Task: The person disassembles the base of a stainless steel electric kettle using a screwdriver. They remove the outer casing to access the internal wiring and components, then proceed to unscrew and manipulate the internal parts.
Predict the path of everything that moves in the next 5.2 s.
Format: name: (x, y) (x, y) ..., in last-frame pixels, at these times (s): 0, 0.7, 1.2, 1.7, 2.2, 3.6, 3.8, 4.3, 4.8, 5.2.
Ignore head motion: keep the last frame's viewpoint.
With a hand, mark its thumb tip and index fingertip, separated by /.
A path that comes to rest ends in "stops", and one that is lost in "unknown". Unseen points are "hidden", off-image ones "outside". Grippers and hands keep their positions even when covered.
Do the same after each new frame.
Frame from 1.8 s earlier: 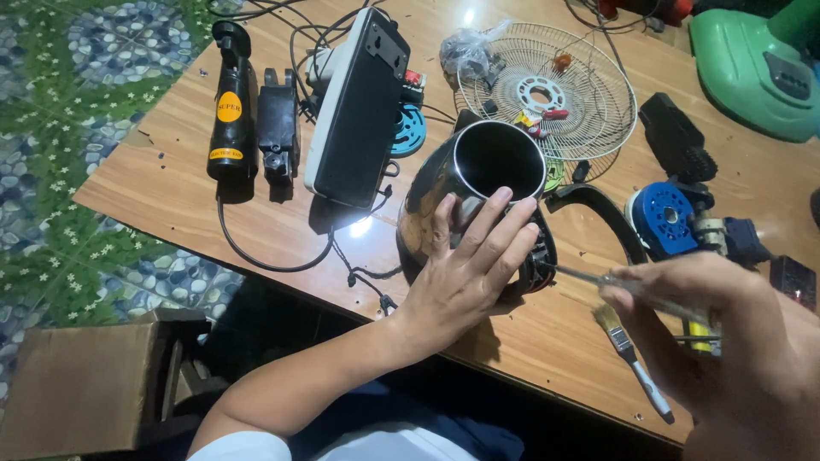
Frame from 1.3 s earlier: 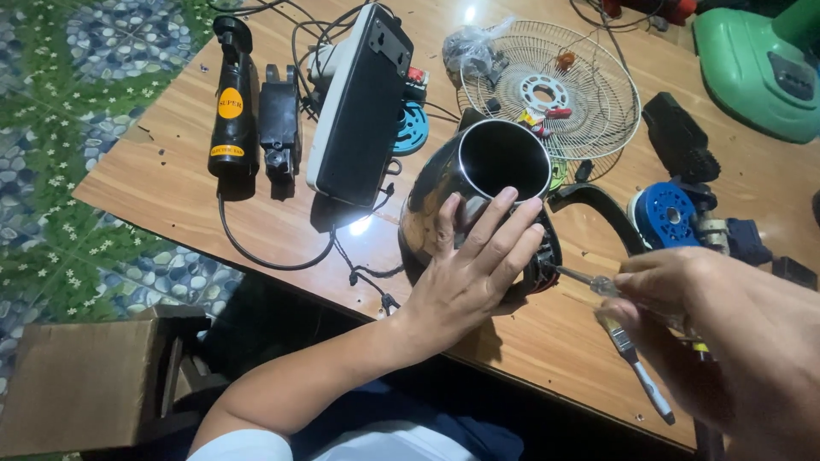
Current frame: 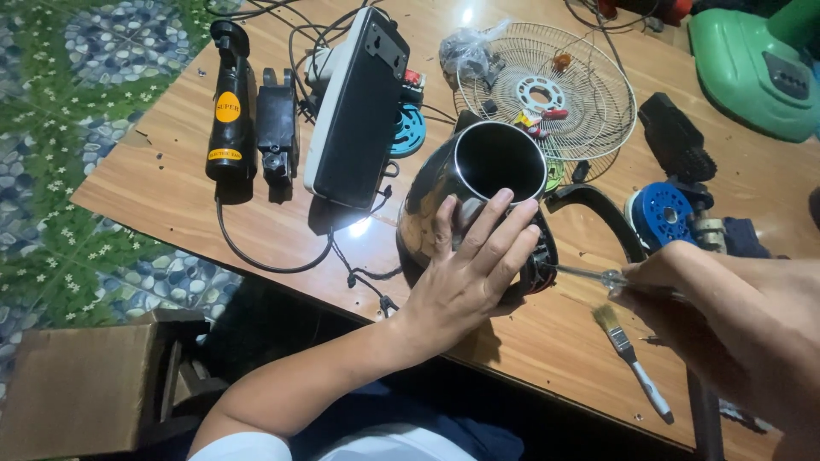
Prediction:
clear-handled screwdriver: (634, 283) (633, 278) (634, 278) (634, 271) (636, 258) (633, 260) (633, 256) (632, 264) (601, 308) (587, 323)
left hand: (529, 273)/(535, 231) (525, 267)/(534, 231) (524, 265)/(534, 231) (523, 270)/(535, 232) (525, 270)/(534, 232) (523, 271)/(534, 232) (522, 267)/(533, 233) (527, 270)/(534, 232) (525, 299)/(537, 224) (535, 287)/(537, 225)
right hand: (621, 301)/(638, 290) (619, 303)/(637, 268) (615, 296)/(635, 277) (597, 294)/(656, 282) (605, 282)/(646, 246) (597, 275)/(640, 245) (596, 272)/(650, 224) (587, 292)/(647, 259) (564, 289)/(578, 278) (534, 280)/(540, 278)

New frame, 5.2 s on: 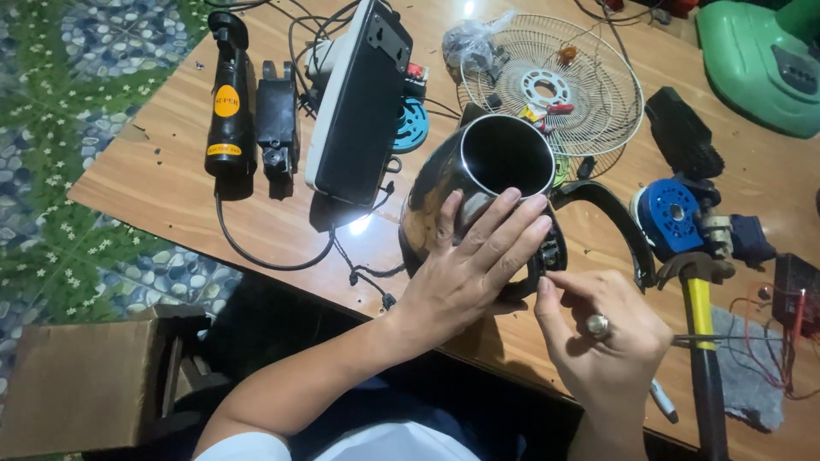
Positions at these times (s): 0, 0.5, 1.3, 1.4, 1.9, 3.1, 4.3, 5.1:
clear-handled screwdriver: (596, 325) (597, 323) (604, 322) (626, 315) (696, 309) (655, 279) (640, 262) (638, 256)
left hand: (541, 287)/(544, 224) (526, 262)/(542, 225) (529, 263)/(542, 227) (528, 262)/(541, 228) (529, 268)/(544, 230) (533, 270)/(543, 231) (525, 259)/(544, 233) (523, 257)/(543, 232)
right hand: (541, 280)/(547, 279) (544, 279)/(548, 284) (557, 297)/(570, 285) (589, 297)/(594, 285) (717, 291)/(709, 279) (634, 284)/(667, 245) (610, 293)/(634, 258) (625, 271)/(636, 248)

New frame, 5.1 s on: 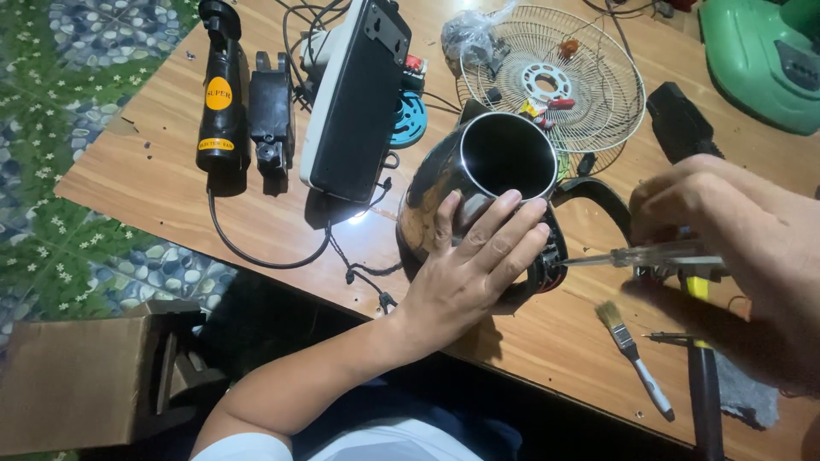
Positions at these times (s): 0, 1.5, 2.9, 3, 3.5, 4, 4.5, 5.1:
clear-handled screwdriver: (643, 256) (641, 261) (644, 265) (646, 258) (661, 281) (594, 312) (590, 314) (586, 317)
left hand: (523, 254)/(544, 230) (519, 252)/(544, 230) (518, 252)/(544, 229) (522, 254)/(544, 229) (537, 267)/(543, 228) (542, 320)/(544, 219) (535, 296)/(533, 179) (507, 220)/(517, 188)
right hand: (629, 271)/(641, 248) (620, 274)/(636, 253) (621, 277)/(640, 259) (618, 273)/(644, 241) (606, 307)/(654, 250) (551, 287)/(559, 276) (549, 279)/(549, 281) (549, 279)/(549, 287)

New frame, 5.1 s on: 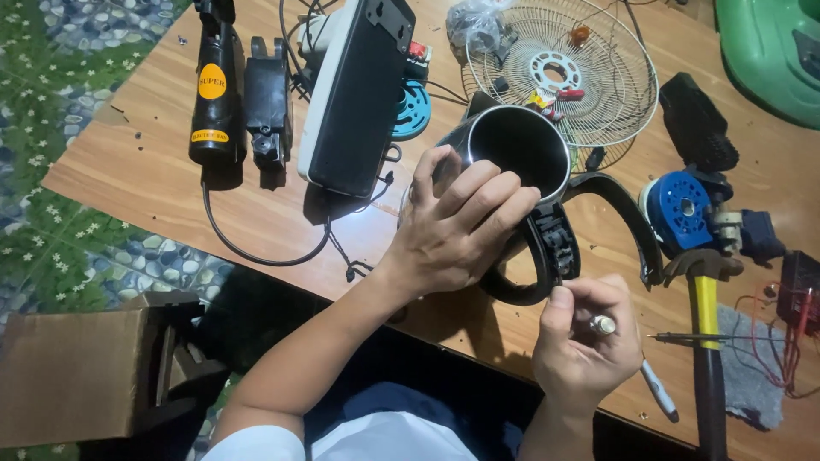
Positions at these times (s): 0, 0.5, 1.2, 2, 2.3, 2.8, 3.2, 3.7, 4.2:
clear-handled screwdriver: (600, 325) (598, 327) (622, 317) (654, 305) (659, 281) (644, 264) (625, 266) (632, 263) (635, 260)
small black kettle switch: (562, 255) (562, 255) (567, 259) (597, 302) (600, 286) (588, 267) (582, 265) (591, 263) (605, 267)
right hand: (561, 285)/(560, 293) (562, 286)/(562, 293) (572, 277)/(562, 210) (593, 324)/(606, 287) (597, 305)/(596, 272) (603, 300)/(589, 253) (590, 298)/(573, 252) (597, 299)/(585, 254) (607, 301)/(605, 248)

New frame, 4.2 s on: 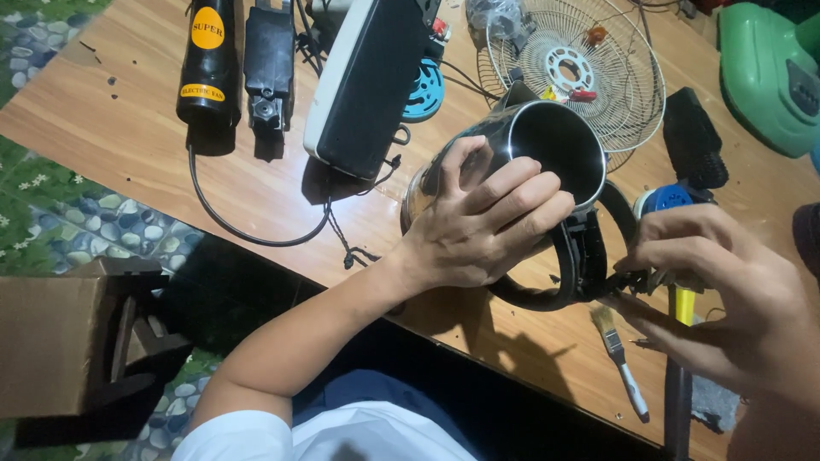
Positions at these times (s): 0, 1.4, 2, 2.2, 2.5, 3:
clear-handled screwdriver: (656, 275) (677, 286) (681, 284) (677, 285) (666, 271) (665, 267)
small black kettle switch: (623, 279) (607, 283) (614, 288) (610, 288) (614, 279) (624, 275)
right hand: (620, 313)/(626, 261) (619, 321)/(621, 258) (611, 310)/(623, 269) (608, 312)/(615, 266) (603, 308)/(609, 257) (606, 313)/(618, 258)

